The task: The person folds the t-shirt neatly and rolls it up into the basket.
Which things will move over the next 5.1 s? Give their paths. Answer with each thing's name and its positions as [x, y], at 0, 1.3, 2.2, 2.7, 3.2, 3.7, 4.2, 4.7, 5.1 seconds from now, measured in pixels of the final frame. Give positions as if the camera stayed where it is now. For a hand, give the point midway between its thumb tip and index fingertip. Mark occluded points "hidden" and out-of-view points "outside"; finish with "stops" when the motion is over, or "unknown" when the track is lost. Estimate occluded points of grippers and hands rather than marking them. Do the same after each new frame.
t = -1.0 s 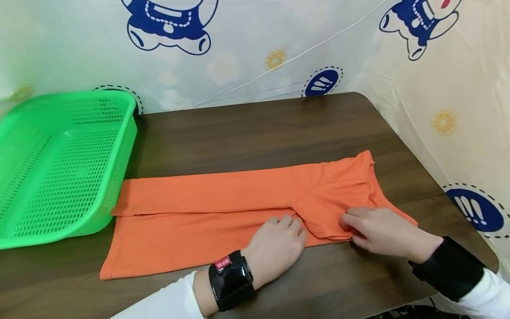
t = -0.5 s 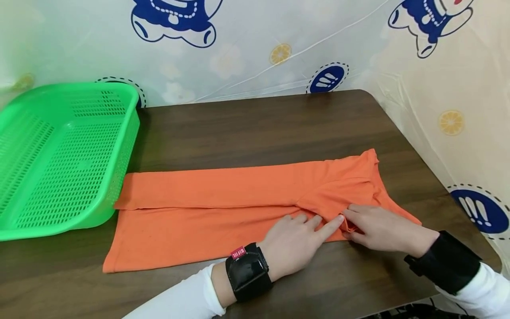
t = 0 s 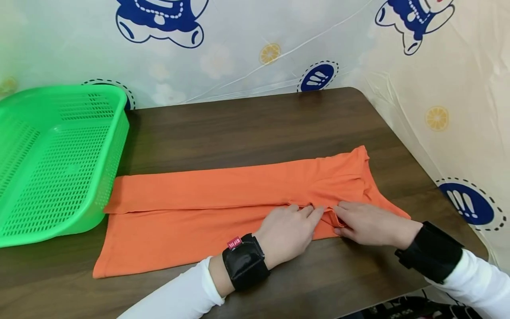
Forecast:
orange t-shirt: [249, 207] [245, 208] [250, 210] [254, 205] [253, 204] [253, 200] [253, 199] [254, 199] [250, 195]
left hand: [313, 220] [190, 185] [164, 183] [166, 183] [166, 181] [165, 181] [165, 181] [163, 181] [162, 177]
right hand: [332, 231] [344, 229] [348, 148] [352, 148] [351, 146] [349, 141] [346, 154] [343, 145] [337, 153]

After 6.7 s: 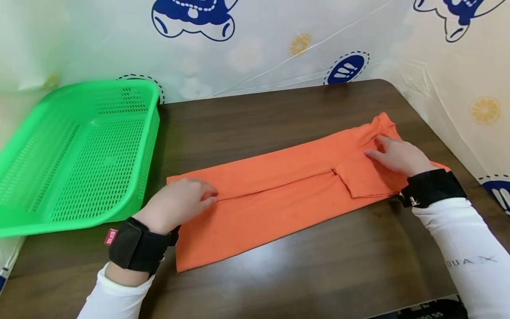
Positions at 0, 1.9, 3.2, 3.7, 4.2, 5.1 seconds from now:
orange t-shirt: [296, 183] [258, 185] [269, 182] [266, 171] [267, 164] [263, 160]
left hand: [209, 201] [238, 286] [245, 178] [244, 164] [243, 153] [239, 147]
right hand: [363, 146] [237, 140] [278, 161] [274, 150] [271, 138] [270, 136]

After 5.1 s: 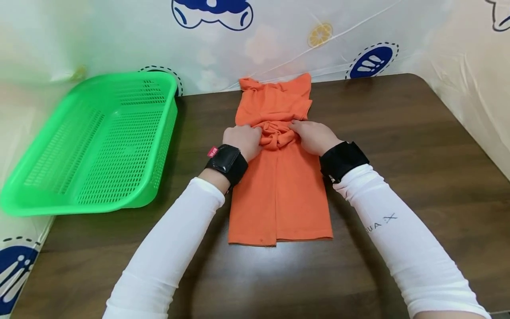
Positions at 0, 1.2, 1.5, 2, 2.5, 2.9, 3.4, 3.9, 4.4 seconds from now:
left hand: [253, 140] [266, 250] [259, 242] [254, 237] [252, 229] [249, 228] [254, 231] [253, 227] [246, 228]
right hand: [286, 131] [274, 215] [273, 236] [272, 238] [270, 236] [271, 232] [274, 228] [277, 230] [276, 233]

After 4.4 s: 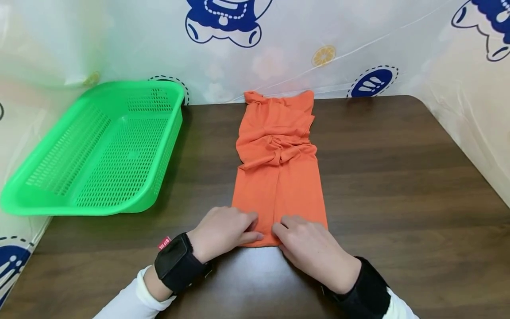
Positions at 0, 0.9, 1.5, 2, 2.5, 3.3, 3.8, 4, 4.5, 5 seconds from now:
left hand: [245, 237] [251, 238] [249, 231] [244, 228] [239, 229] [239, 223] [248, 231] [246, 227] stops
right hand: [274, 243] [276, 242] [279, 235] [279, 232] [279, 231] [284, 226] [280, 229] [277, 231] [279, 229] [281, 224]

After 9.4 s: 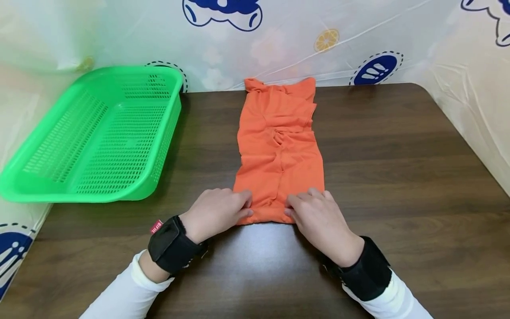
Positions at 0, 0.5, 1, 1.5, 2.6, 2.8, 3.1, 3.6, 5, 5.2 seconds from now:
left hand: [239, 214] [241, 209] [247, 220] [244, 214] [243, 206] [243, 205] [243, 205] [242, 206] [239, 203] [241, 200]
right hand: [283, 214] [284, 213] [280, 218] [281, 216] [285, 203] [284, 202] [282, 208] [282, 206] [286, 207] [287, 205]

